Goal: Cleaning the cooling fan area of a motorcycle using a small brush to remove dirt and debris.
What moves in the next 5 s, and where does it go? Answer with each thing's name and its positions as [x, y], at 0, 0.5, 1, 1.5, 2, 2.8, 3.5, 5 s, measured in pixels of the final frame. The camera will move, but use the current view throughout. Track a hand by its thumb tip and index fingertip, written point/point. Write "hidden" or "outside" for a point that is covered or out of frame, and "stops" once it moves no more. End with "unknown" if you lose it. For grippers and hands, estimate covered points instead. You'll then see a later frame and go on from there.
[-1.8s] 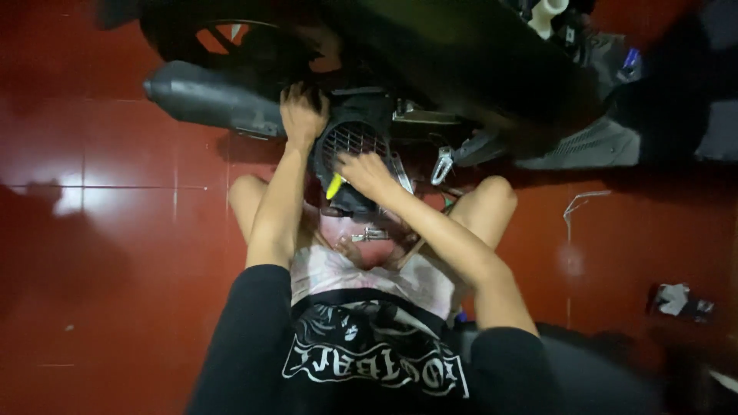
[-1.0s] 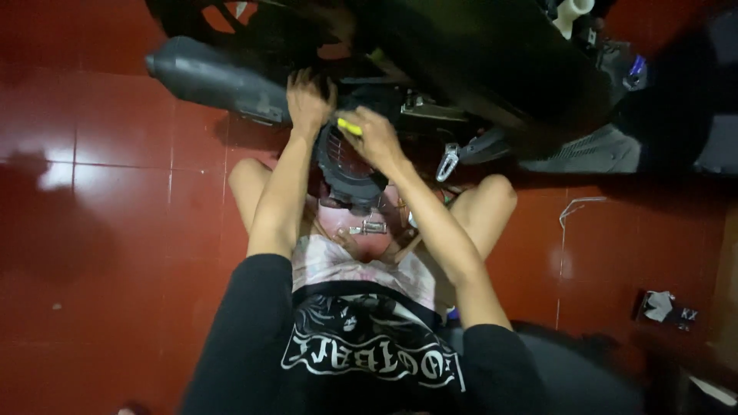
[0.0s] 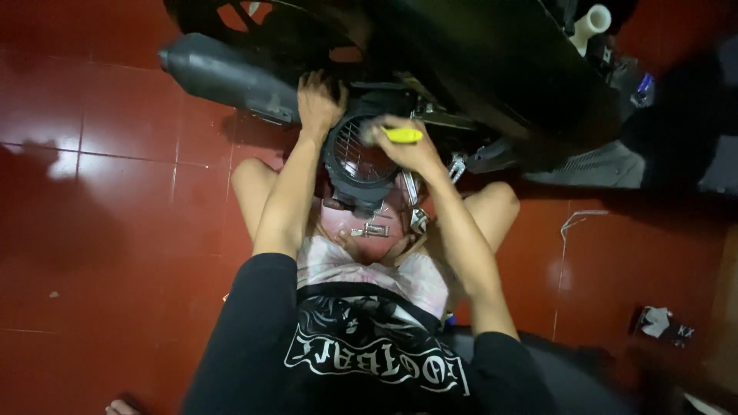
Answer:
small yellow-handled brush: [392, 135] [394, 152] [377, 140] [386, 155] [334, 194] [368, 166] [346, 202] [364, 175]
right hand: [375, 136]/[370, 132] [380, 152]/[380, 139] [364, 142]/[367, 130] [391, 156]/[396, 147] [342, 172]/[341, 180] [372, 157]/[371, 147] [354, 191]/[349, 178] [371, 169]/[373, 170]

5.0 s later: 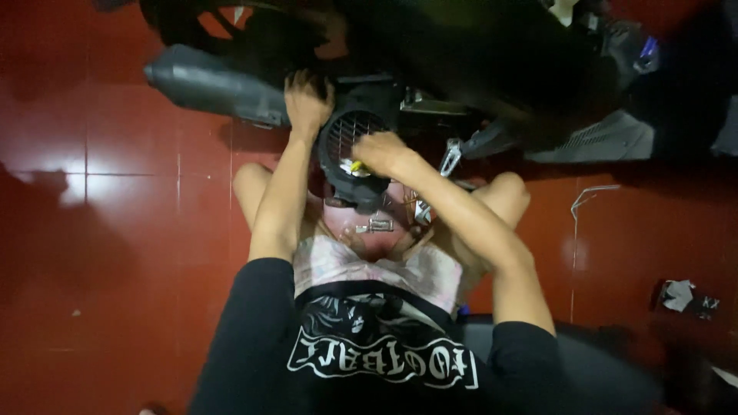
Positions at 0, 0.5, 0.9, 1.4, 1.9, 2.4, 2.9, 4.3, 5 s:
small yellow-handled brush: [357, 165] [361, 126] [363, 149] [369, 147] [368, 141] [358, 140] [391, 155] [376, 151] [379, 147]
right hand: [365, 159]/[367, 160] [357, 154]/[364, 146] [354, 145]/[358, 135] [356, 144]/[364, 132] [359, 144]/[370, 132] [350, 141]/[360, 132] [378, 160]/[379, 143] [362, 152]/[365, 143] [360, 147]/[364, 139]

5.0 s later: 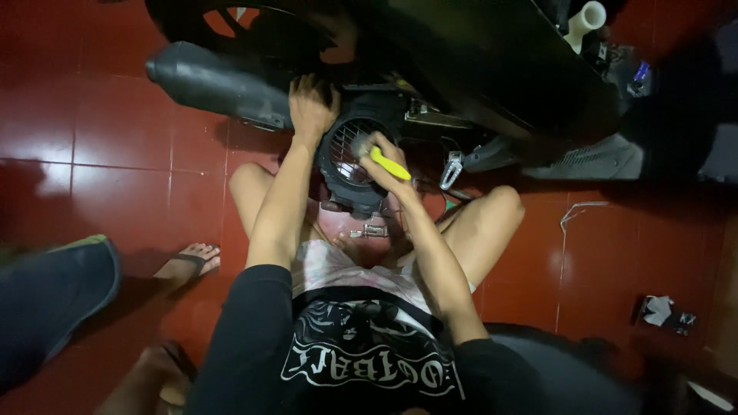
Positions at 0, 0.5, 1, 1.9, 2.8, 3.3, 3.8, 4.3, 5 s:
small yellow-handled brush: [382, 160] [380, 165] [384, 172] [382, 182] [391, 192] [383, 206] [376, 203] [371, 162] [392, 170]
right hand: [363, 159]/[368, 151] [362, 166]/[368, 154] [367, 173]/[377, 155] [367, 186]/[374, 171] [374, 196]/[381, 177] [377, 188]/[377, 179] [365, 194]/[373, 176] [361, 160]/[369, 147] [375, 164]/[383, 150]

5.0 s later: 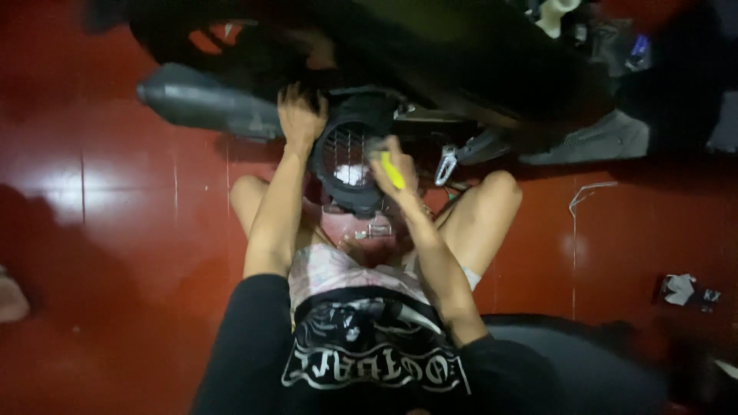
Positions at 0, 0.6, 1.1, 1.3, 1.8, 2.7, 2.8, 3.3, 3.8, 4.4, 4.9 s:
small yellow-handled brush: [386, 164] [384, 164] [389, 174] [357, 154] [342, 170] [356, 172] [326, 162] [327, 166] [326, 173] [331, 166] [334, 167]
right hand: [368, 160]/[375, 145] [367, 164]/[373, 145] [374, 163]/[379, 154] [347, 149]/[353, 135] [333, 168]/[337, 153] [355, 167]/[361, 150] [336, 160]/[341, 142] [329, 165]/[334, 148] [326, 166]/[330, 152] [324, 166]/[328, 150] [336, 146]/[328, 170]

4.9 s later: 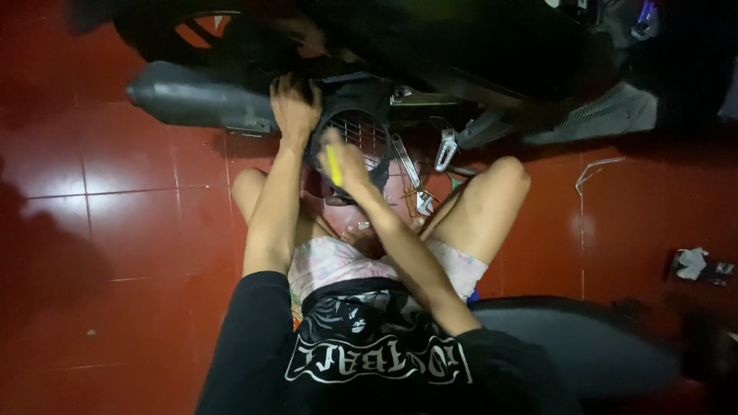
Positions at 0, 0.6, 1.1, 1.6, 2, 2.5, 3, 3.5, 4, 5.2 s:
small yellow-handled brush: [332, 159] [366, 173] [351, 159] [324, 141] [317, 160] [366, 148] [351, 158] [358, 154] [348, 154] [357, 145]
right hand: [332, 137]/[326, 162] [362, 148]/[360, 161] [336, 151]/[338, 139] [315, 138]/[321, 122] [327, 160]/[334, 131] [351, 142]/[362, 135] [368, 136]/[358, 148] [362, 155]/[378, 133] [358, 161]/[372, 132] [349, 142]/[356, 133]

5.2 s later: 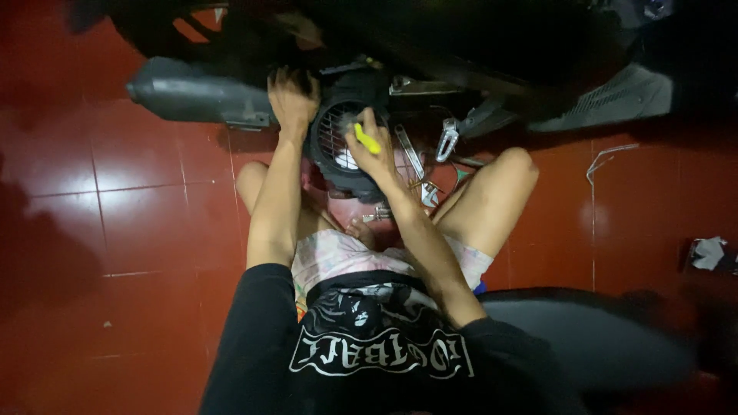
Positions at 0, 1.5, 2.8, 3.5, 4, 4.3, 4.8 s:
small yellow-handled brush: [362, 135] [331, 145] [374, 180] [387, 173] [400, 180] [370, 195] [358, 187]
left hand: [310, 74]/[306, 76] [314, 69]/[309, 69] [312, 69]/[306, 63] [310, 64]/[304, 60] [311, 63]/[304, 57] [309, 65]/[302, 60] [311, 69]/[304, 65]
right hand: [354, 133]/[361, 122] [338, 138]/[339, 146] [368, 165]/[378, 179] [379, 163]/[389, 153] [389, 160]/[399, 145] [363, 178]/[370, 175] [355, 168]/[367, 161]

